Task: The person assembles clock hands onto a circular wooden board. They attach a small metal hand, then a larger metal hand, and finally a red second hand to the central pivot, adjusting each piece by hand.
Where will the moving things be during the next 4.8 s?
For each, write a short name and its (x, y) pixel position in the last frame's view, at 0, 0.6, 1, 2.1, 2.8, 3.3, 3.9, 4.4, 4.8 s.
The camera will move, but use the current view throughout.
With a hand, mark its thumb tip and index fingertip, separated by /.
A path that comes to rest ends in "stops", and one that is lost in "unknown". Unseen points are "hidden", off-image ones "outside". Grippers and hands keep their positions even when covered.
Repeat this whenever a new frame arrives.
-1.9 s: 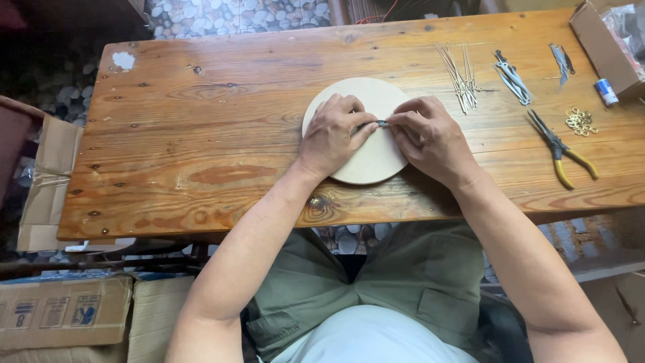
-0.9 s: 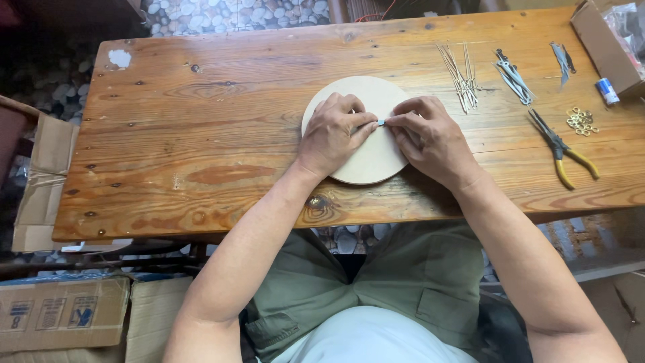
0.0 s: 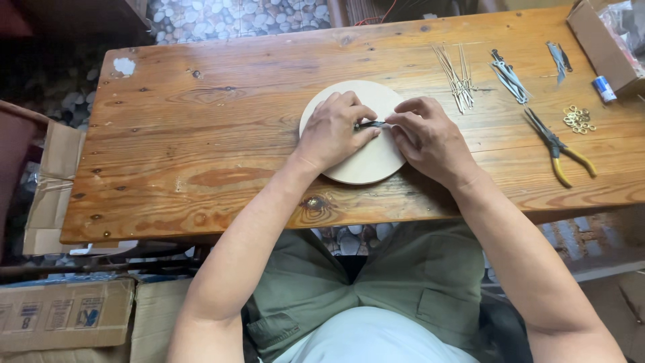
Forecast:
round wooden clock board: (356, 132) (356, 132) (356, 132) (356, 132) (361, 125) (365, 101) (363, 103) (355, 108) (364, 121)
short metal clock hand: (376, 124) (376, 125) (377, 123) (377, 123) (374, 116) (377, 89) (377, 89) (372, 94) (381, 109)
left hand: (376, 131)/(374, 120) (376, 125)/(376, 124) (377, 125)/(376, 124) (374, 117)/(370, 107) (314, 103)/(309, 104) (309, 84)/(317, 81) (305, 79)/(317, 77) (305, 80)/(320, 77) (315, 89)/(331, 83)
right hand: (392, 132)/(388, 122) (394, 132)/(388, 125) (393, 130)/(389, 125) (402, 121)/(396, 108) (416, 106)/(411, 95) (446, 88)/(433, 78) (447, 92)/(432, 82) (426, 113)/(428, 91) (400, 134)/(418, 90)

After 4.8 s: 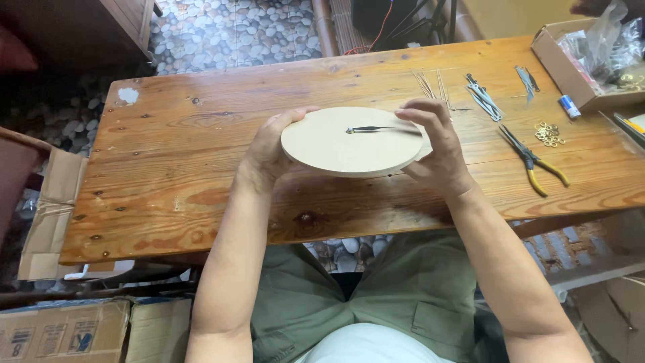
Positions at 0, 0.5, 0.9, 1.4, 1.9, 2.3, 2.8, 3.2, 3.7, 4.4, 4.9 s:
round wooden clock board: (352, 140) (357, 148) (356, 148) (357, 148) (358, 148) (360, 145) (359, 135) (357, 141) (346, 145) (340, 148) (340, 148)
short metal clock hand: (367, 129) (372, 136) (370, 137) (369, 138) (370, 137) (374, 133) (372, 123) (368, 131) (357, 137) (352, 139) (348, 141)
left hand: (306, 112)/(321, 107) (312, 117)/(326, 113) (311, 117)/(326, 113) (311, 117)/(326, 113) (312, 116)/(326, 113) (312, 115)/(327, 112) (306, 112)/(314, 102) (309, 119)/(301, 108) (301, 124)/(297, 127) (342, 147)/(338, 133) (343, 145)/(341, 141)
right hand: (385, 152)/(399, 112) (385, 156)/(385, 129) (384, 159)/(382, 135) (385, 160)/(381, 138) (386, 157)/(383, 134) (389, 150)/(391, 119) (390, 149)/(393, 105) (394, 158)/(389, 110) (394, 166)/(371, 134) (375, 153)/(368, 136) (362, 158)/(354, 142)

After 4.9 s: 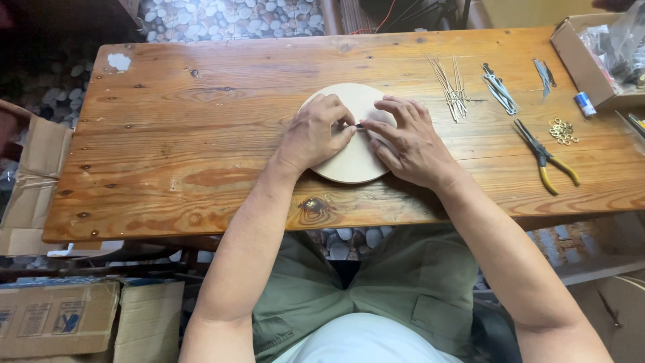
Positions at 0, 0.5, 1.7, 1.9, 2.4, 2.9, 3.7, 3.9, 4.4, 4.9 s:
short metal clock hand: (359, 126) (360, 126) (364, 126) (364, 126) (364, 126) (364, 126) (365, 119) (364, 113) stops
long metal clock hand: hidden hidden hidden hidden hidden (508, 76) (408, 114) (402, 121) (381, 131) (379, 132)
left hand: (353, 130)/(351, 125) (354, 129)/(352, 125) (344, 105)/(339, 109) (319, 87)/(302, 105) (316, 87)/(300, 104) (319, 91)/(306, 105) (313, 99)/(303, 106) (333, 105)/(326, 102) (358, 131)/(360, 125) (359, 131)/(361, 128)
right hand: (372, 145)/(365, 128) (373, 143)/(365, 127) (451, 86)/(455, 99) (509, 85)/(513, 86) (507, 94)/(513, 95) (515, 85)/(519, 89) (423, 124)/(418, 115) (414, 128)/(410, 119) (396, 134)/(388, 128) (395, 135)/(387, 128)

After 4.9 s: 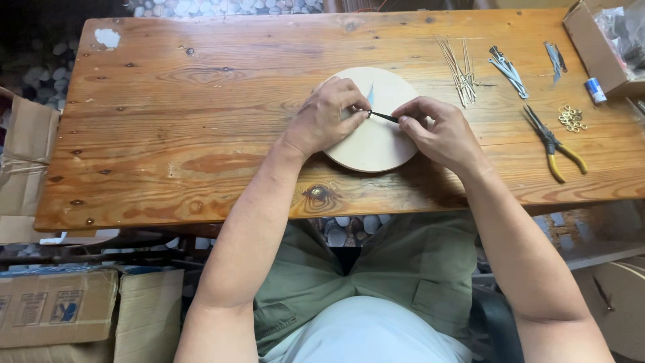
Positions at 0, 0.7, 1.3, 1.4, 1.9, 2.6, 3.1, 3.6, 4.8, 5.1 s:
long metal clock hand: (387, 117) (386, 117) (384, 116) (384, 117) (386, 113) (388, 113) (381, 115) (374, 113) (379, 117) (390, 126)
right hand: (404, 120)/(396, 113) (378, 119)/(377, 112) (378, 119)/(378, 111) (379, 119)/(377, 112) (375, 115)/(377, 109) (376, 117)/(375, 108) (379, 118)/(376, 112) (381, 116)/(379, 108) (380, 113)/(376, 104) (385, 107)/(386, 101)

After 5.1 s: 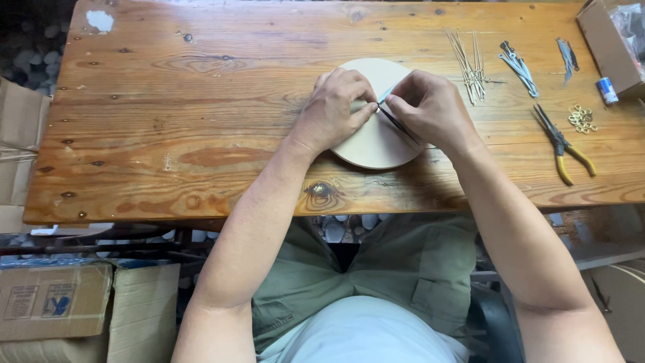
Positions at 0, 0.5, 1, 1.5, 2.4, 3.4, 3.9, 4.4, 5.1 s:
long metal clock hand: (396, 123) (394, 126) (391, 127) (386, 128) stops
right hand: (392, 102)/(393, 96) (385, 109)/(387, 109) (385, 109)/(387, 109) (384, 110)/(384, 110) (379, 107)/(386, 111) stops

